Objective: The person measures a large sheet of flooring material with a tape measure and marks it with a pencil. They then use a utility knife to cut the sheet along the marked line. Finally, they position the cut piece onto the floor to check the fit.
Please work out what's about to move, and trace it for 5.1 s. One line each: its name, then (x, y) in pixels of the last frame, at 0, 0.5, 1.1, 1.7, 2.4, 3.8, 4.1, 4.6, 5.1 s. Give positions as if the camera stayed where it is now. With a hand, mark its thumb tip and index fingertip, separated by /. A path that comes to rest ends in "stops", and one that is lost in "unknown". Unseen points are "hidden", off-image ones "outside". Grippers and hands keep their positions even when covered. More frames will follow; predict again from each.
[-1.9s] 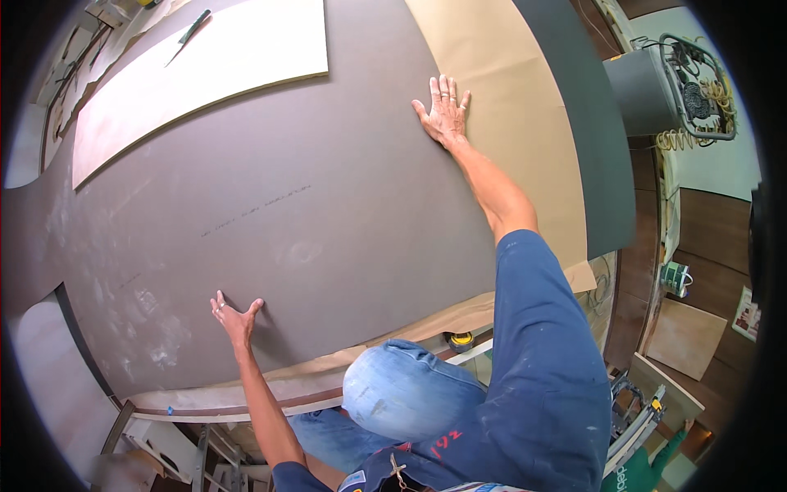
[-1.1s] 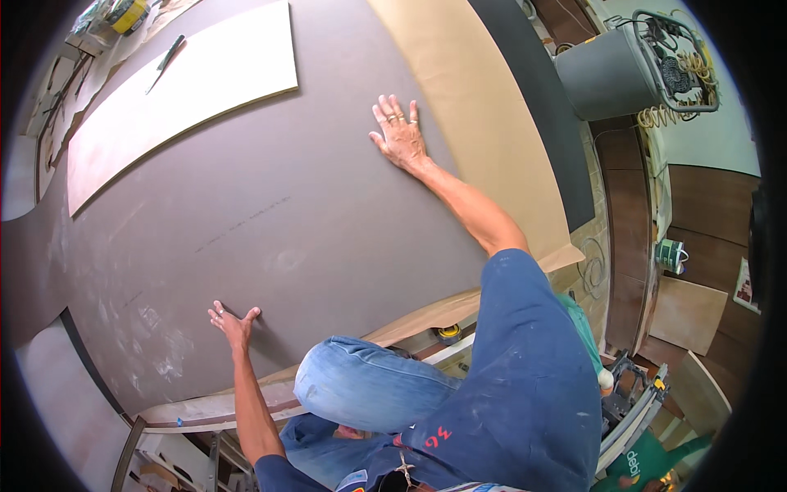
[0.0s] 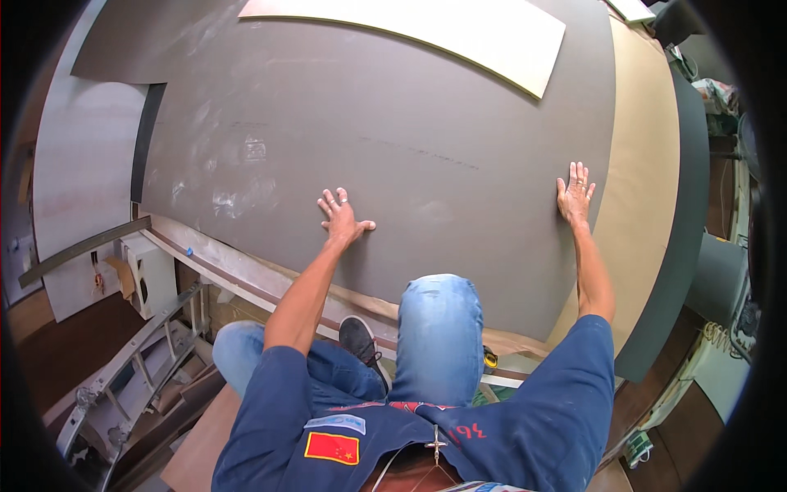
yellow and black tape measure: (489, 359) (489, 359) (489, 359) (489, 359) hidden hidden hidden (485, 350) (529, 367)
left hand: (371, 228)/(336, 190) (334, 200)/(325, 169) (263, 318)/(260, 310) (283, 231)/(278, 220) (385, 142)/(366, 117) (306, 241)/(301, 226) (308, 218)/(304, 200) (314, 209)/(312, 193) (367, 191)/(371, 171)
right hand: (557, 180)/(571, 162) (484, 232)/(499, 215) (458, 238)/(483, 205) (474, 244)/(491, 221) (542, 104)/(546, 115) (481, 347)/(501, 343) (507, 345)/(521, 346) (478, 341)/(494, 342) (513, 357)/(533, 351)

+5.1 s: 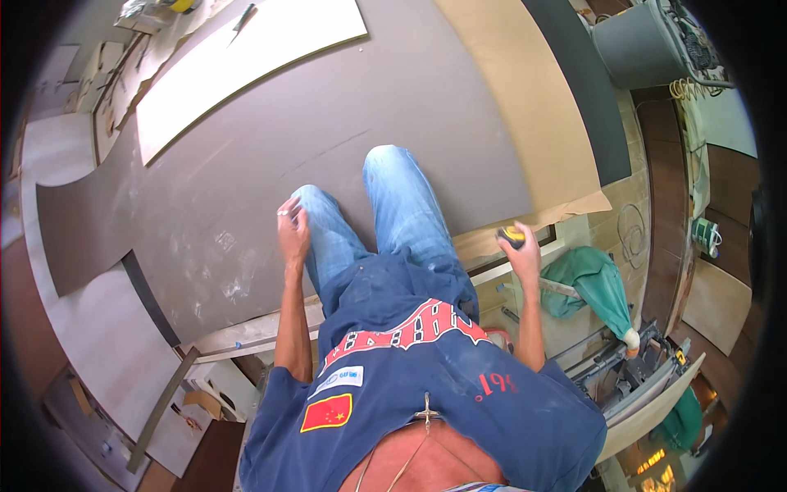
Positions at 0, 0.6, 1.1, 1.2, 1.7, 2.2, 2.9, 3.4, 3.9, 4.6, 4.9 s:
yellow and black tape measure: (512, 237) (367, 102) (379, 142) (363, 127) (424, 84) (423, 37) (423, 13) stops
yellow pencil: hidden hidden hidden hidden hidden hidden hidden (527, 50) (454, 54) stops
left hand: (303, 209)/(296, 195) (378, 103)/(369, 96) (382, 159)/(381, 148) (365, 145)/(367, 134) (427, 88)/(430, 91) (424, 40)/(419, 41) (426, 23)/(418, 18) stops
right hand: (499, 239)/(515, 224) (384, 115)/(394, 92) (421, 158)/(425, 162) (450, 173)/(450, 176) (510, 249)/(508, 248) (514, 244)/(513, 246) unknown

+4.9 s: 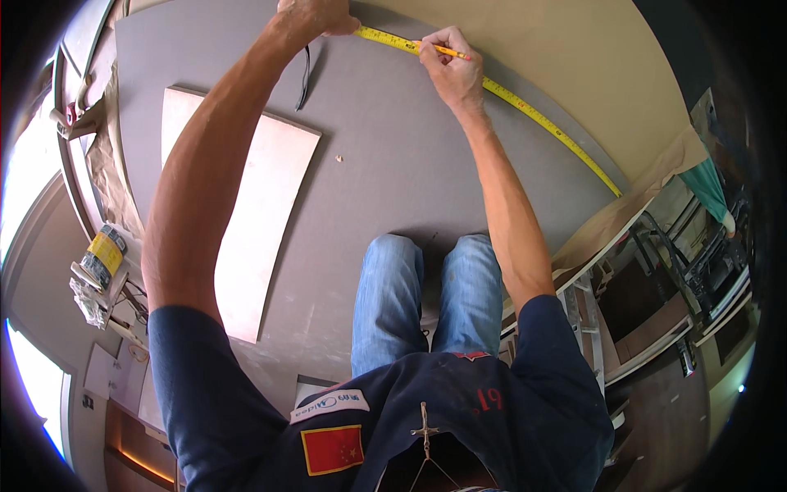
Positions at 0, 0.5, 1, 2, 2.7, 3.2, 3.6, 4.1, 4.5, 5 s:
yellow and black tape measure: (334, 22) (335, 22) (335, 22) (332, 24) (335, 25) (346, 24) (352, 23) (334, 27) (317, 20) (246, 80)
yellow pencil: (443, 50) (442, 49) (441, 49) (437, 48) (501, 109) (441, 31) (440, 33) (450, 188) (436, 229) (491, 268)
left hand: (351, 26)/(324, 27) (349, 27)/(324, 26) (350, 26)/(325, 26) (347, 27)/(330, 29) (348, 28)/(329, 31) (349, 30)/(340, 27) (356, 31)/(346, 25) (341, 28)/(326, 27) (336, 24)/(314, 23) (270, 71)/(247, 80)
right hand: (423, 43)/(431, 47) (423, 43)/(429, 48) (424, 42)/(429, 47) (424, 41)/(430, 46) (481, 99)/(472, 110) (426, 29)/(428, 36) (423, 31)/(427, 36) (436, 179)/(436, 185) (434, 228)/(426, 229) (494, 264)/(489, 255)

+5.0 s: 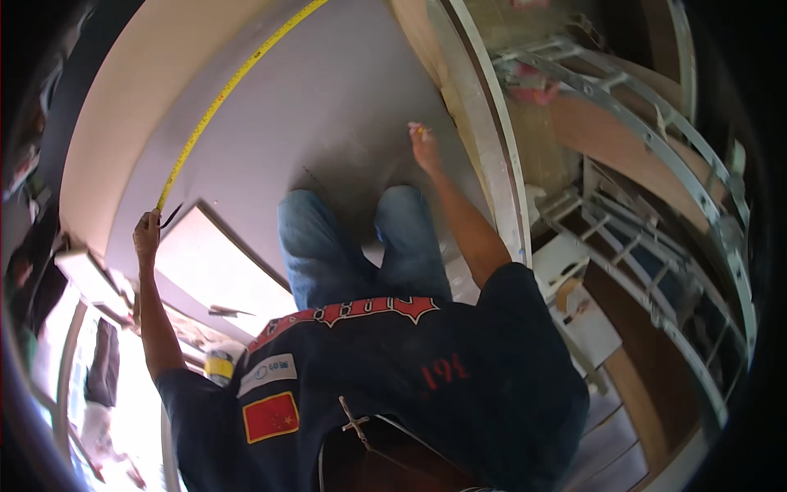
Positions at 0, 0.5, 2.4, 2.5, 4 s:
yellow and black tape measure: (154, 221) (226, 307) (240, 241) stops
yellow pencil: (422, 132) (458, 105) (324, 163) (312, 174) (271, 207)
left hand: (154, 210)/(157, 220) (228, 295)/(230, 303) (245, 234)/(241, 239) stops
right hand: (414, 127)/(412, 124) (448, 105)/(447, 96) (319, 163)/(318, 159) (303, 179)/(303, 176) (266, 213)/(269, 211)

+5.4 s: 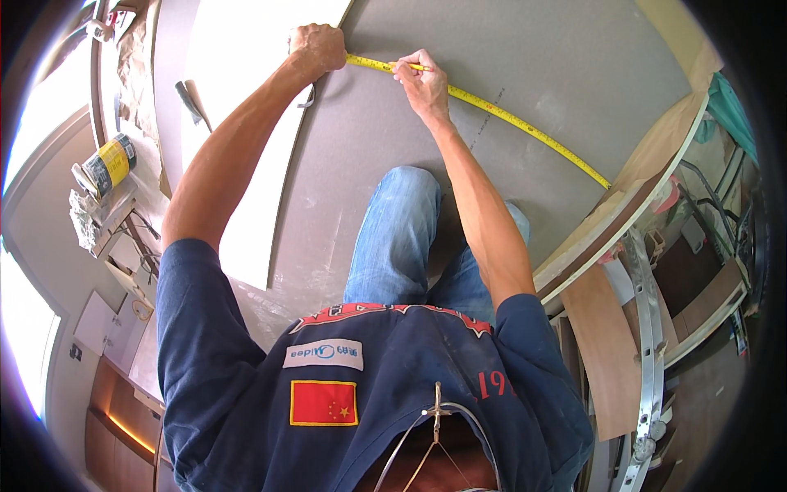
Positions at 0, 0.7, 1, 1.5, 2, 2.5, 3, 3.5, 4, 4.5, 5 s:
yellow and black tape measure: (331, 54) (331, 53) (331, 53) (330, 52) (308, 106) (283, 185) (243, 251) (228, 220) (284, 166) (294, 134) (311, 125)
yellow pencil: (411, 65) (413, 68) (412, 68) (410, 68) (556, 188) (546, 249) hidden hidden hidden (527, 258) (466, 206)
left hand: (340, 51)/(326, 53) (339, 51)/(326, 54) (339, 52)/(326, 53) (336, 54)/(328, 55) (324, 105)/(309, 112) (297, 180)/(292, 178) (250, 250)/(251, 242) (257, 210)/(257, 200) (291, 168)/(287, 160) (306, 136)/(295, 134) (316, 126)/(316, 120)
right hand: (400, 62)/(402, 67) (399, 61)/(402, 67) (399, 61)/(402, 67) (401, 60)/(405, 63) (551, 175)/(549, 173) (546, 242)/(545, 233) (511, 275)/(514, 265) (504, 292)/(502, 286) (505, 262)/(504, 255) (522, 248)/(522, 239) (450, 206)/(454, 199)

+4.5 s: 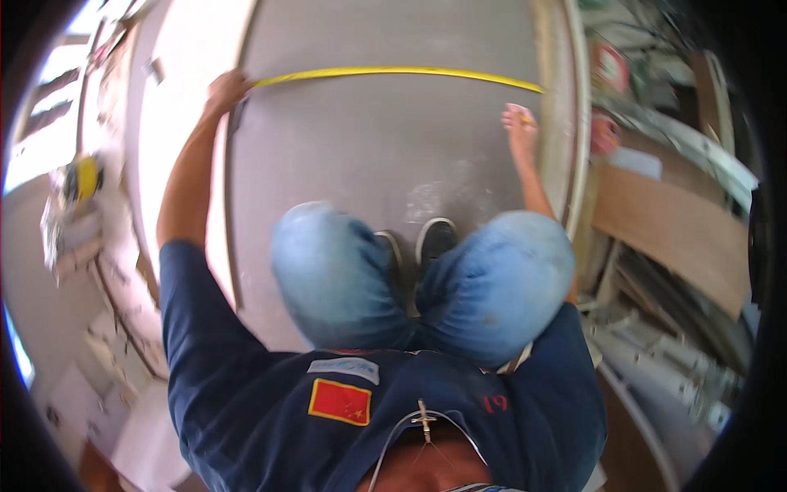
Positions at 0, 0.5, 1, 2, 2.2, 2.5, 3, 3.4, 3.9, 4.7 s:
yellow and black tape measure: (237, 86) (253, 83) stops
yellow pencil: (525, 119) (400, 26) (311, 59) stops
left hand: (248, 84)/(239, 90) (257, 78)/(257, 80) (256, 83)/(253, 85) stops
right hand: (510, 107)/(505, 104) (385, 34)/(388, 32) (298, 64)/(300, 64) (296, 65)/(301, 68) stops

